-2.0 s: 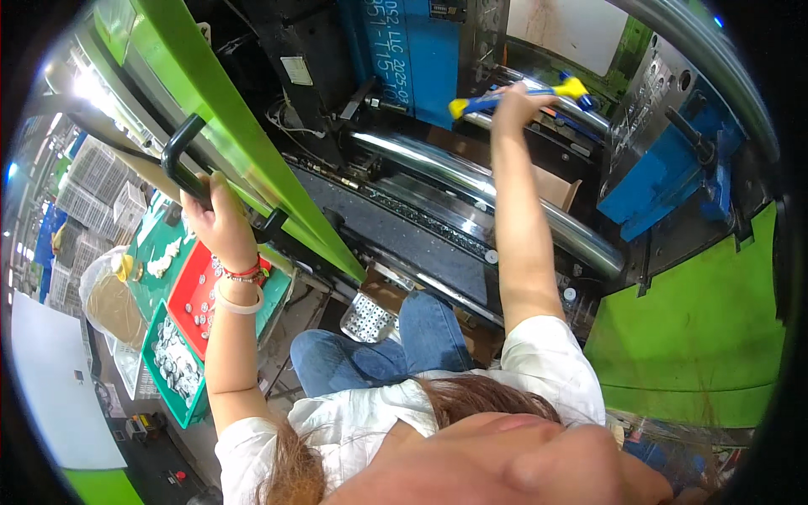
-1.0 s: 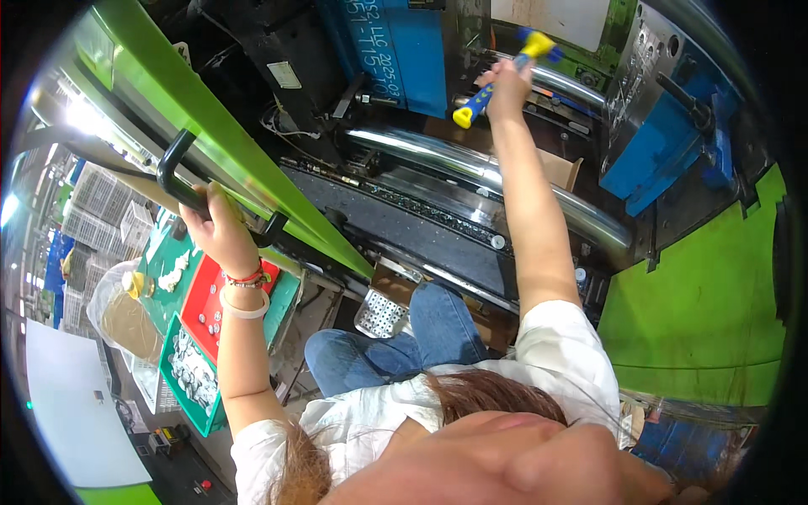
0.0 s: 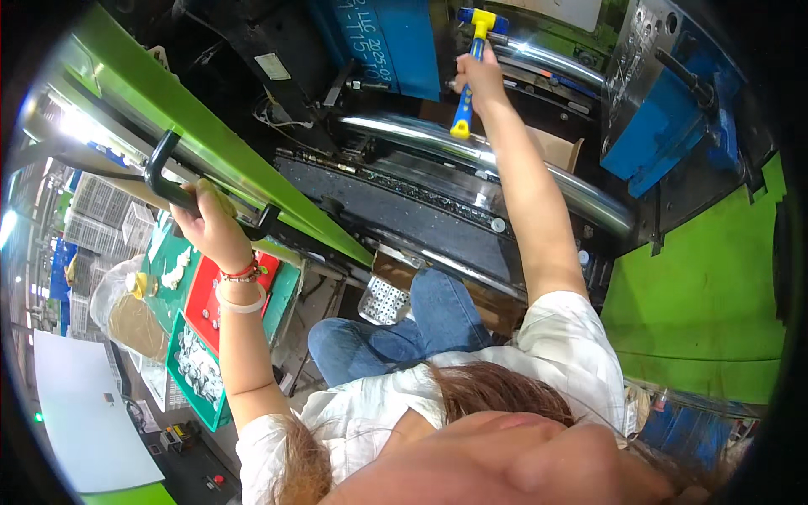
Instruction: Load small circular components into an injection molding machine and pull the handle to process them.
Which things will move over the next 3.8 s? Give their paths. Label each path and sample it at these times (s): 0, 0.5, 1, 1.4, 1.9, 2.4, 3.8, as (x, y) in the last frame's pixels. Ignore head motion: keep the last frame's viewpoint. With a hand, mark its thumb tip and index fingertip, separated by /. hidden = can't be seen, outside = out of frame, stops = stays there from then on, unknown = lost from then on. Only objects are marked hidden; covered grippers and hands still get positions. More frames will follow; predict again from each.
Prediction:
yellow and blue mallet: (475, 66) (490, 81) (532, 56) (512, 56) (478, 58) (520, 268) (554, 420)
green sliding machine door with black handle: (199, 143) (200, 151) (199, 149) (198, 151) (197, 150) (234, 157) (452, 341)
left hand: (204, 182)/(201, 188) (204, 188)/(203, 190) (204, 183)/(201, 183) (204, 185)/(199, 184) (201, 189)/(197, 192) (199, 160)/(195, 162) (657, 347)/(649, 346)
right hand: (465, 61)/(479, 41) (483, 65)/(494, 60) (521, 45)/(539, 41) (500, 44)/(512, 42) (465, 52)/(469, 50) (515, 287)/(524, 269) (546, 414)/(545, 417)

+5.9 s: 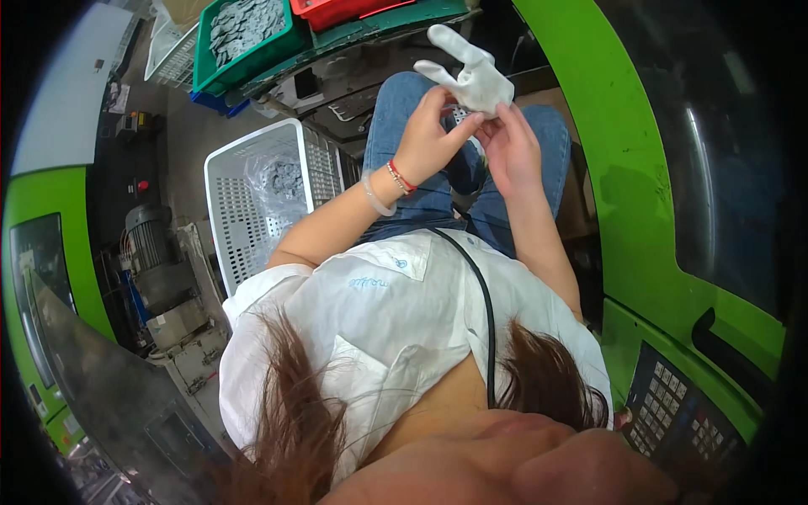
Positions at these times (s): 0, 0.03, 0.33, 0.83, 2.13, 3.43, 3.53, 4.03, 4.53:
left hand: (473, 118)/(465, 98) (475, 116)/(467, 97) (454, 106)/(456, 92) (477, 128)/(464, 97) (483, 150)/(469, 143) (379, 36)/(389, 30) (371, 33)/(391, 30) (424, 81)/(421, 74) (429, 93)/(427, 85)
right hand: (501, 106)/(497, 90) (499, 110)/(494, 93) (496, 118)/(491, 101) (491, 96)/(491, 95) (478, 123)/(478, 124) (490, 27)/outside (498, 19)/outside (496, 32)/(416, 18) (441, 89)/(417, 48)

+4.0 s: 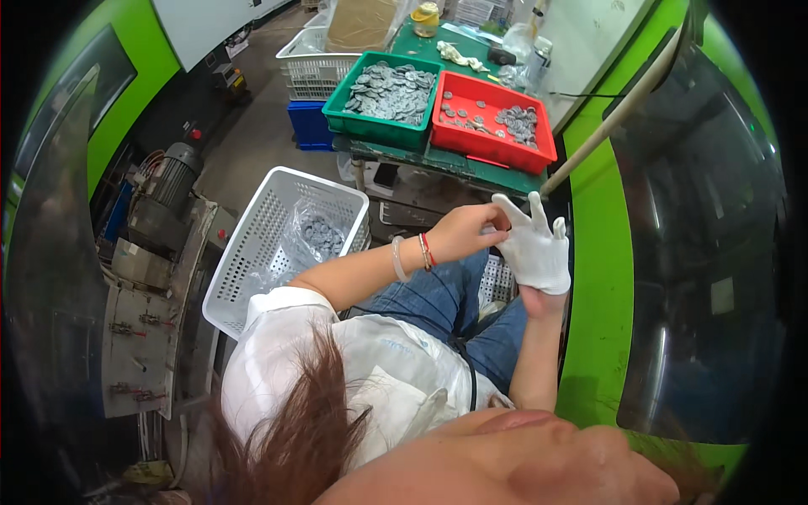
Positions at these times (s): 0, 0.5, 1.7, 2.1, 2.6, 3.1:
left hand: (505, 236)/(504, 230) (501, 246)/(502, 239) (528, 204)/(526, 201) (529, 294)/(532, 275) (511, 348)/(509, 339) unknown
right hand: (571, 232)/(534, 199) (525, 249)/(519, 215) (536, 246)/(521, 225) (556, 233)/(555, 206) (555, 234)/(565, 217) (557, 330)/(554, 326)

